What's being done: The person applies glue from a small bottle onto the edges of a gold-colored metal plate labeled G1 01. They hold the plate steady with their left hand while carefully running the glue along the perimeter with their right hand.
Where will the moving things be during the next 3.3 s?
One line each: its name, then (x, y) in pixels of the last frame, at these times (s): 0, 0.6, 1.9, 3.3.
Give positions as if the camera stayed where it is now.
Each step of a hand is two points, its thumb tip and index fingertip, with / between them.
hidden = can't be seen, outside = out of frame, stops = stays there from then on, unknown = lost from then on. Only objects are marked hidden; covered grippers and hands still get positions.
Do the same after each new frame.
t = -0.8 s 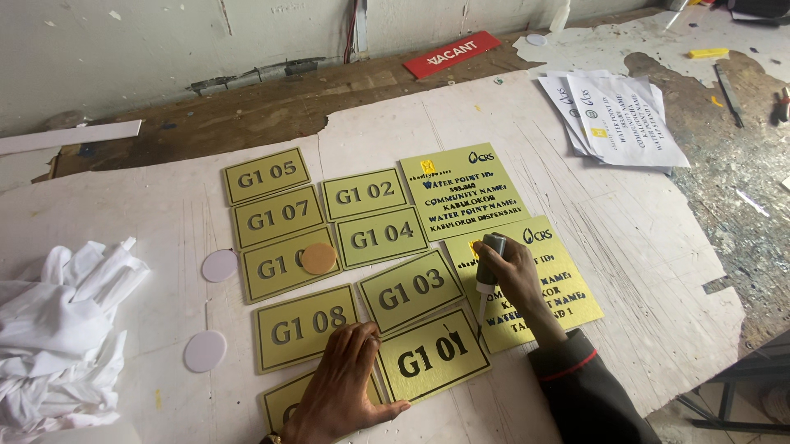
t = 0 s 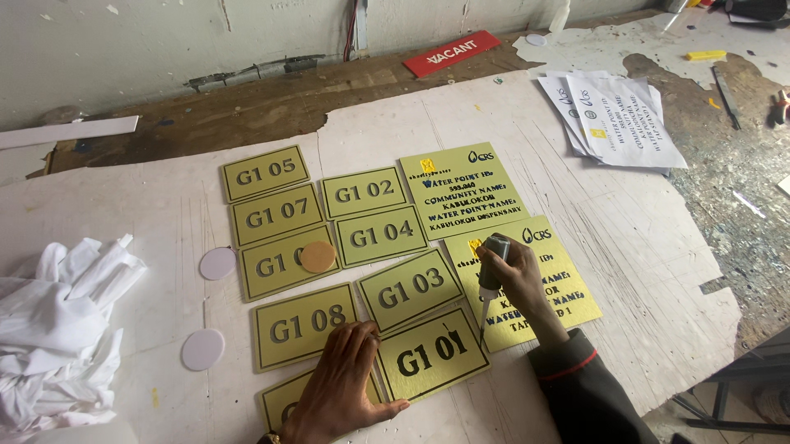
small glue bottle with thin nozzle: (491, 269) (494, 264) (501, 259) (507, 258)
right hand: (479, 253)/(486, 263) (486, 246)/(490, 257) (494, 237)/(500, 255) (504, 235)/(508, 255)

